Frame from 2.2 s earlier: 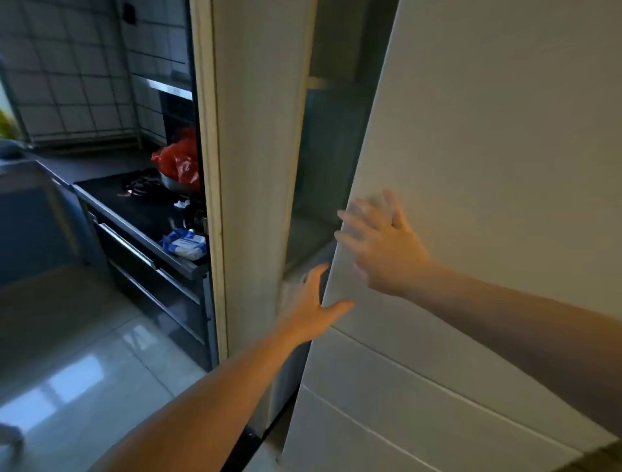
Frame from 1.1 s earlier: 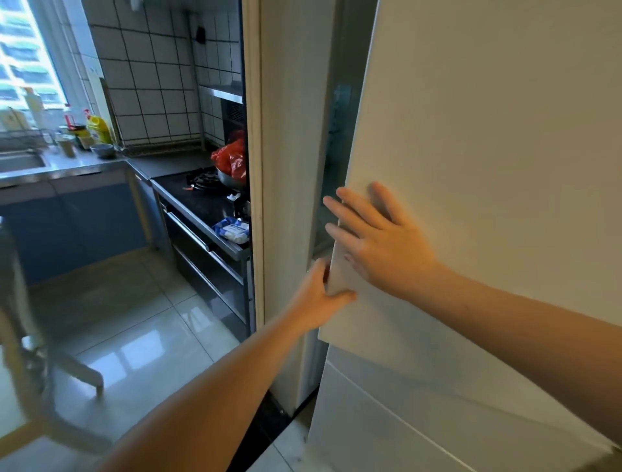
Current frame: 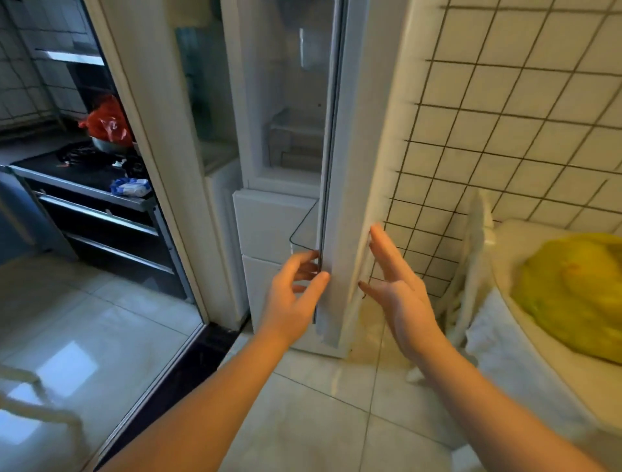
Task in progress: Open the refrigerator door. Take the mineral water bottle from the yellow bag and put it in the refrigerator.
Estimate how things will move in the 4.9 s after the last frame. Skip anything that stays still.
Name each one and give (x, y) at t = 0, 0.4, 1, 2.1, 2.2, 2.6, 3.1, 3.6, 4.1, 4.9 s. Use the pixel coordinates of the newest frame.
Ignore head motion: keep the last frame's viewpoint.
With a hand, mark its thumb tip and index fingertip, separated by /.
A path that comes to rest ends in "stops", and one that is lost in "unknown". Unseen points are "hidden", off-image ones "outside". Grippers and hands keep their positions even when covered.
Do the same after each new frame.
white upper refrigerator door: (358, 156) (478, 175) (525, 175) (487, 221) stops
left hand: (325, 274)/(322, 255) (468, 322)/(450, 282) (577, 350)/(548, 283) outside outside outside outside outside outside outside
right hand: (375, 290)/(369, 230) (519, 335)/(497, 274) (605, 342)/(589, 279) outside outside outside outside outside outside outside

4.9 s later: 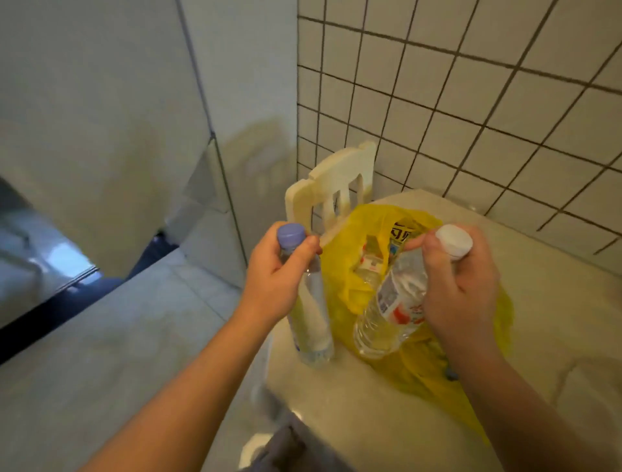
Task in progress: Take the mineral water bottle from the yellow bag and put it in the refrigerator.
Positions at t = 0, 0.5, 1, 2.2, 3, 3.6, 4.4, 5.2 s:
blue-capped water bottle: (305, 302) (76, 409) outside outside outside outside outside outside
white-capped water bottle with red label: (400, 297) (177, 363) outside outside outside outside (170, 12) outside
left hand: (311, 241)/(310, 245) (72, 335)/(86, 339) outside outside outside outside (151, 19)/(150, 5) (178, 22)/(167, 9)
right hand: (434, 238)/(422, 238) (161, 310)/(176, 302) outside outside outside outside (158, 17)/(180, 14) (179, 15)/outside

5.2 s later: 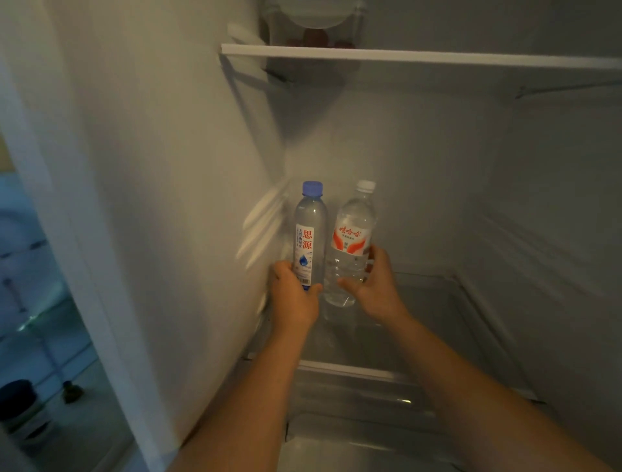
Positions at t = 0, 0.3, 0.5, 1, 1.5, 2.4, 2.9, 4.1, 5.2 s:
blue-capped water bottle: (309, 240) (307, 232) (299, 225) (298, 223) (298, 222) (298, 222) (298, 222) hidden hidden
white-capped water bottle with red label: (351, 245) (342, 234) (332, 230) (329, 226) (330, 224) (330, 224) (330, 224) hidden hidden
left hand: (319, 287)/(296, 270) (318, 275)/(293, 263) (306, 268)/(292, 258) (304, 270)/(294, 264) (318, 337)/(313, 322) outside unknown
right hand: (338, 282)/(356, 253) (327, 270)/(350, 238) (323, 264)/(341, 238) (327, 264)/(344, 237) (352, 344)/(365, 315) outside unknown

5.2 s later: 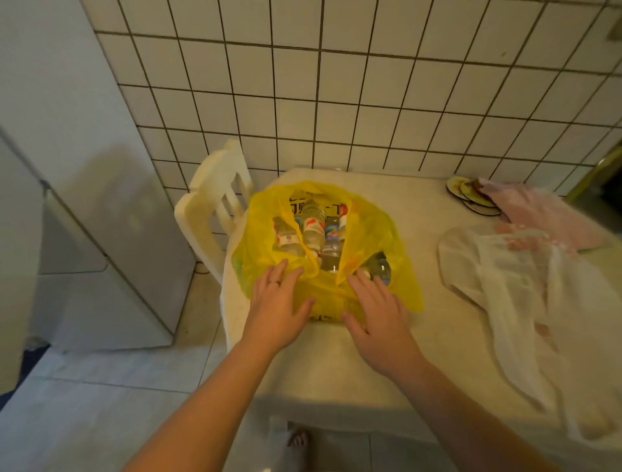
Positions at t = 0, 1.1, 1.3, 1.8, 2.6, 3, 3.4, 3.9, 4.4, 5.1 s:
white-capped water bottle with red label: (289, 238) (289, 238) (289, 238) (289, 238) (289, 238) (289, 238) (263, 244) (268, 247) (270, 228) (281, 255)
white-capped water bottle with red label: (313, 226) (313, 226) (313, 226) (313, 226) (313, 226) (313, 226) (282, 240) (283, 225) (300, 187) (361, 215)
left hand: (313, 298)/(300, 268) (236, 223)/(245, 226) (224, 234)/(229, 244) (271, 236)/(270, 227) (259, 263)/(264, 250) (248, 265)/(259, 264) (246, 249)/(252, 237) (253, 237)/(278, 215) (264, 228)/(276, 201) (263, 215)/(268, 213)
right hand: (342, 308)/(348, 275) (294, 233)/(290, 220) (283, 231)/(279, 219) (289, 239)/(279, 227) (303, 258)/(285, 240) (304, 265)/(285, 241) (298, 260)/(279, 246) (296, 248)/(284, 227) (304, 221)/(315, 188) (378, 193)/(380, 186)

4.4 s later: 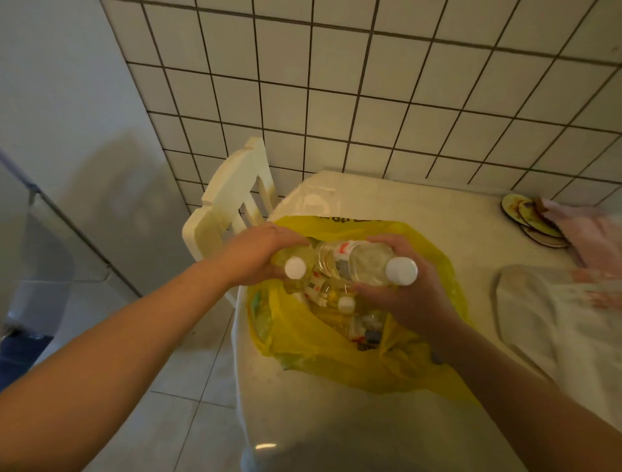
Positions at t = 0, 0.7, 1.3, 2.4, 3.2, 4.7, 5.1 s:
white-capped water bottle with red label: (296, 261) (320, 349) outside hidden outside outside outside
white-capped water bottle with red label: (362, 263) (483, 359) outside hidden outside outside outside
left hand: (292, 275)/(310, 240) (306, 313)/(310, 298) outside unknown
right hand: (352, 287)/(370, 241) (528, 339)/(506, 295) outside unknown

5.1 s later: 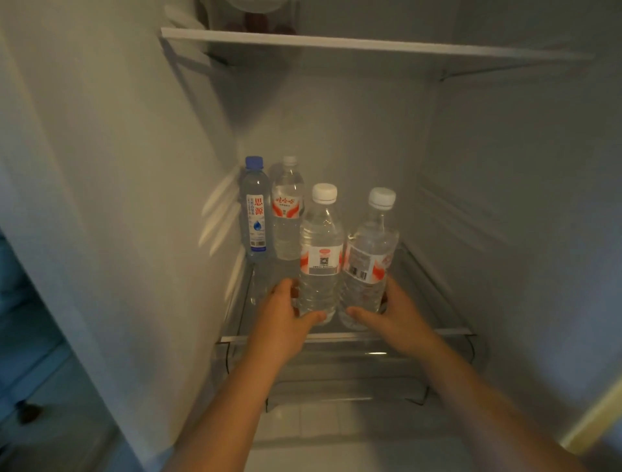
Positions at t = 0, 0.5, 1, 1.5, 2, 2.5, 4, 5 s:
white-capped water bottle with red label: (321, 256) (324, 225) (318, 208) (319, 206) (319, 206) (319, 206) hidden hidden
white-capped water bottle with red label: (368, 261) (362, 228) (348, 209) (349, 206) (349, 206) (349, 206) hidden hidden
left hand: (326, 312)/(308, 286) (330, 270)/(313, 258) (314, 249)/(310, 255) (331, 249)/(323, 250) (321, 348)/(304, 316) outside/(294, 471) unknown
right hand: (345, 310)/(357, 274) (342, 271)/(361, 255) (335, 242)/(353, 239) (346, 245)/(362, 228) (361, 352)/(371, 324) outside/(391, 463) unknown

